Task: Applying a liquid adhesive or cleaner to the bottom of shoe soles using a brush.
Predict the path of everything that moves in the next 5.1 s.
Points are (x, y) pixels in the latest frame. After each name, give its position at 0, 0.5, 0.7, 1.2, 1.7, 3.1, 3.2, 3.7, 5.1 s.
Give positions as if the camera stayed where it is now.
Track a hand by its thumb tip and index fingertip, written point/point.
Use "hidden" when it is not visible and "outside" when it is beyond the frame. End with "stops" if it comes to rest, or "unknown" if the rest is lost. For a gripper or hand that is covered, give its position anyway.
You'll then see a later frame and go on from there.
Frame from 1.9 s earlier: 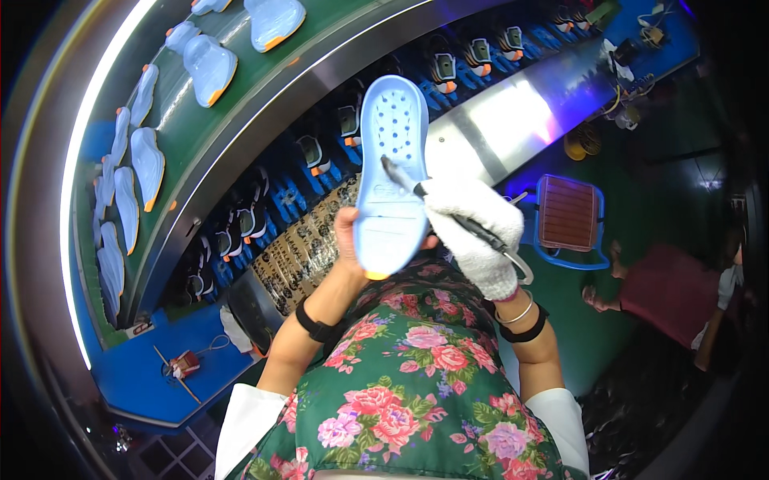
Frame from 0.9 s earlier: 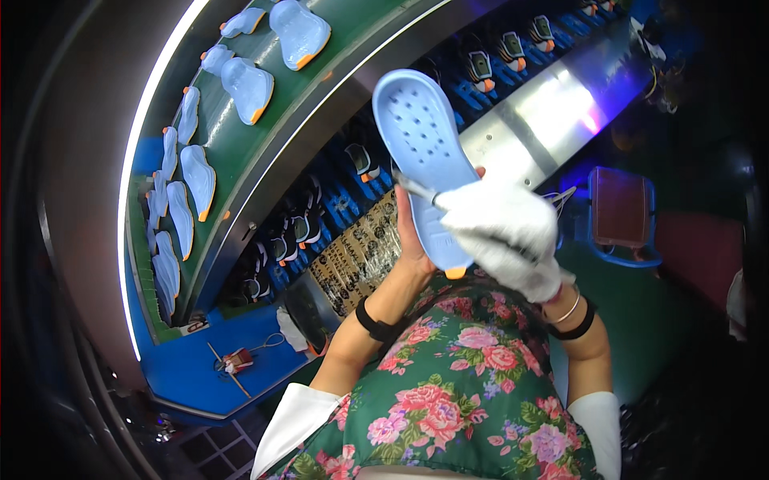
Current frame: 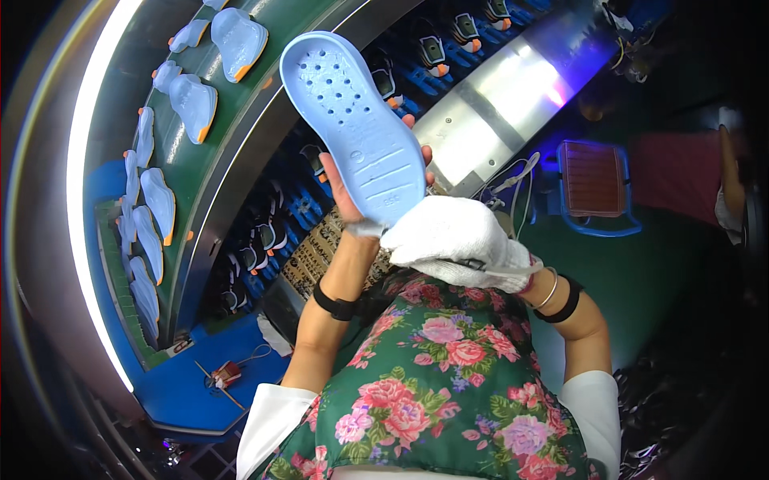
black glue brush with feed tube: (421, 248) (455, 201) (431, 244) (461, 198) (498, 170) (454, 212) (431, 218) (422, 217) (417, 205)
light blue shoe sole: (356, 130) (392, 111) (398, 102) (445, 97) (456, 118) hidden hidden hidden hidden
left hand: (313, 154)/(394, 116) (319, 121)/(414, 96) (321, 112)/(417, 86) (373, 94)/(436, 87) (398, 122)/(452, 112) (417, 51)/(428, 54) (419, 51)/(423, 47) (421, 39)/(430, 29) (413, 19)/(413, 20)
right hand: (410, 259)/(399, 254) (433, 208)/(429, 200) (429, 250)/(420, 249) (453, 208)/(450, 207) (496, 181)/(493, 168) (442, 213)/(440, 207) (418, 221)/(416, 214) (410, 219)/(408, 212) (407, 210)/(406, 200)

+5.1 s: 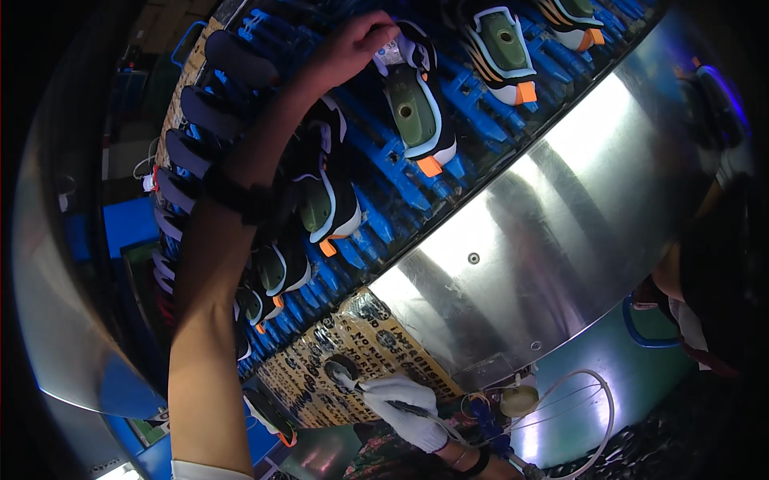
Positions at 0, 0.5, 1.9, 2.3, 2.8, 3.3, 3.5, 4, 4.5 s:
black glue brush with feed tube: (384, 398) (387, 404) (373, 433) (369, 430) (375, 422) (371, 420) stops
black sneaker upper on green last: (413, 106) (410, 103) (483, 366) (482, 367) (478, 362) (461, 335) (467, 335) (467, 328) (464, 322)
left hand: (393, 35)/(395, 34) (390, 65)/(396, 48) (479, 274)/(494, 259) (496, 272)/(494, 265) (500, 250)/(496, 242) (482, 192)/(488, 192) (494, 205)/(503, 195) (503, 193)/(510, 187) (500, 185)/(510, 184)
right hand: (370, 403)/(369, 394) (374, 405)/(372, 397) (360, 433)/(357, 429) (357, 432)/(356, 428) (362, 423)/(361, 418) (358, 421)/(357, 416) stops

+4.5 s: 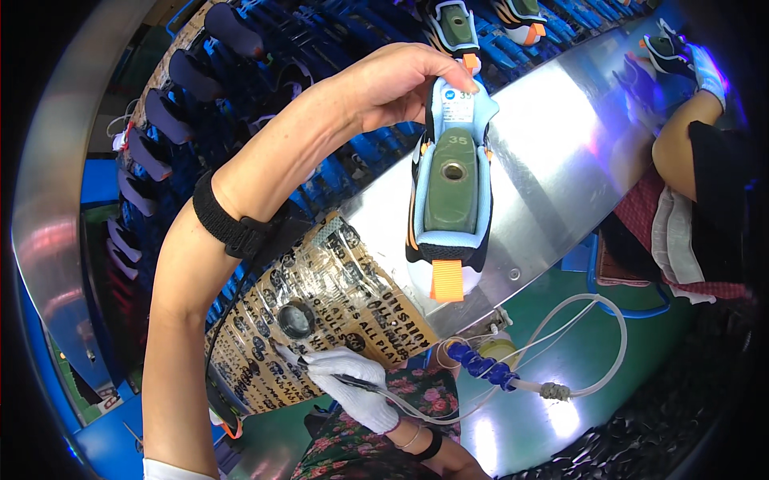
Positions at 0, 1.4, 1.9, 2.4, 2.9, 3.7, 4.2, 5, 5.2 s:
black glue brush with feed tube: (329, 374) (332, 363) (332, 363) (333, 362) (335, 361) (335, 357) stops
black sneaker upper on green last: (452, 182) (446, 200) (444, 193) (446, 192) (446, 190) (444, 190) (441, 187) (449, 197) (450, 199)
left hand: (473, 82)/(479, 92) (471, 104)/(474, 110) (469, 98)/(472, 103) (472, 96)/(477, 101) (475, 95)/(479, 97) (474, 95)/(476, 99) (467, 90)/(472, 98) (476, 101)/(478, 107) (477, 103)/(480, 107)
right hand: (315, 378)/(313, 368) (317, 367)/(314, 356) (317, 364)/(315, 356) (318, 365)/(316, 356) (319, 364)/(318, 355) (320, 360)/(317, 351) (318, 357)/(317, 347) unknown

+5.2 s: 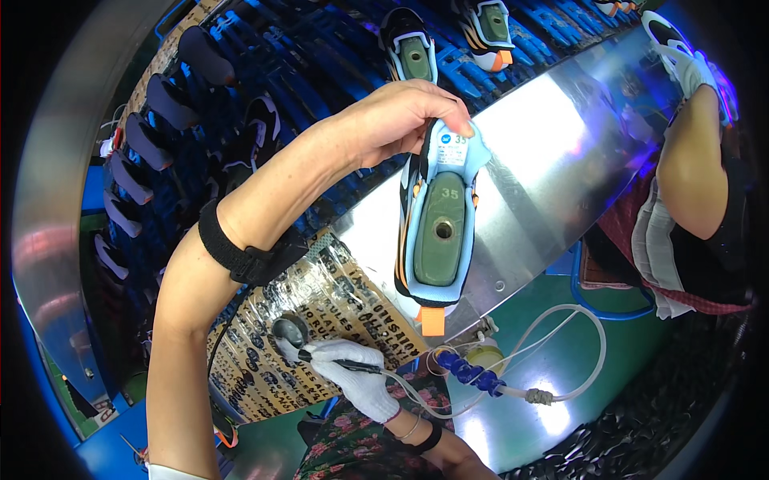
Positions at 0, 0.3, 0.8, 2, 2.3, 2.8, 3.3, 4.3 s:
black glue brush with feed tube: (330, 361) (331, 361) (330, 362) (338, 351) (345, 347) (330, 345) (331, 352) (342, 350)
black sneaker upper on green last: (440, 221) (437, 218) (437, 214) (444, 241) (445, 237) (337, 209) (306, 108) (319, 106)
left hand: (469, 129)/(470, 131) (466, 122)/(470, 131) (463, 122)/(468, 122) (459, 240)/(463, 221) (441, 258)/(456, 222) (296, 191)/(302, 164) (279, 87)/(295, 75) (310, 86)/(312, 68)
right hand: (316, 366)/(315, 358) (316, 365)/(315, 358) (317, 366)/(314, 357) (320, 356)/(318, 342) (326, 350)/(320, 337) (320, 349)/(314, 340) (320, 357)/(315, 347) (333, 354)/(327, 343)

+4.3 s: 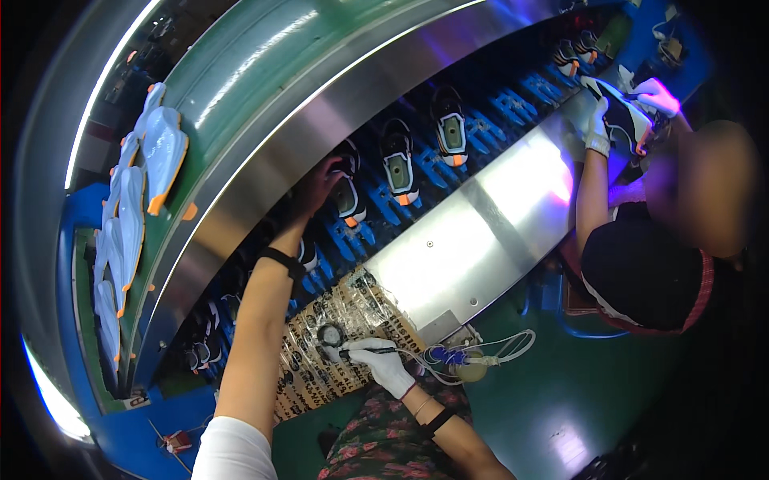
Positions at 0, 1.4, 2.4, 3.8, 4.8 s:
black sneaker upper on green last: (346, 188) (389, 311) (414, 334) (403, 341) (356, 338)
left hand: (340, 175)/(340, 161) (385, 242)/(397, 259) (421, 260)/(425, 274) (427, 264)/(432, 277) (380, 261)/(385, 273)
right hand: (354, 355)/(351, 347) (374, 360)/(365, 352) (389, 356)/(378, 350) (378, 355)/(369, 348) (377, 358)/(371, 349)

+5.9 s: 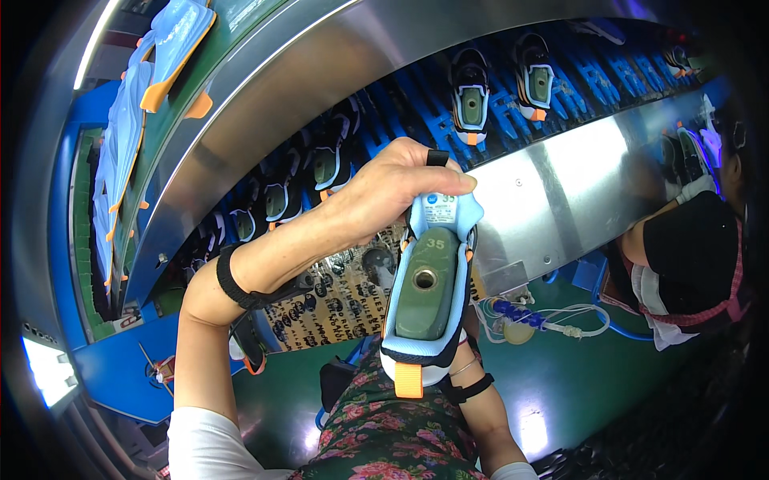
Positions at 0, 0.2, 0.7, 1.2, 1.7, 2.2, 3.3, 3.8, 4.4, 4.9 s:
black glue brush with feed tube: hidden (380, 276) (400, 278) (422, 281) (417, 283) (422, 274) (430, 272) (444, 288) (326, 412) (322, 451)
black sneaker upper on green last: (426, 280) (423, 280) (413, 278) (384, 202) (390, 114) (376, 125) stops
light blue shoe sole: hidden hidden hidden hidden hidden hidden outside (255, 272) (330, 370) (339, 353)
right hand: (415, 281)/(412, 270) (415, 278)/(411, 267) (416, 279)/(415, 269) (416, 281)/(418, 273) (413, 283)/(414, 273) (415, 274)/(415, 265) (424, 273)/(419, 261) (419, 284)/(416, 263) (303, 417)/(294, 388) (315, 448)/(307, 441)

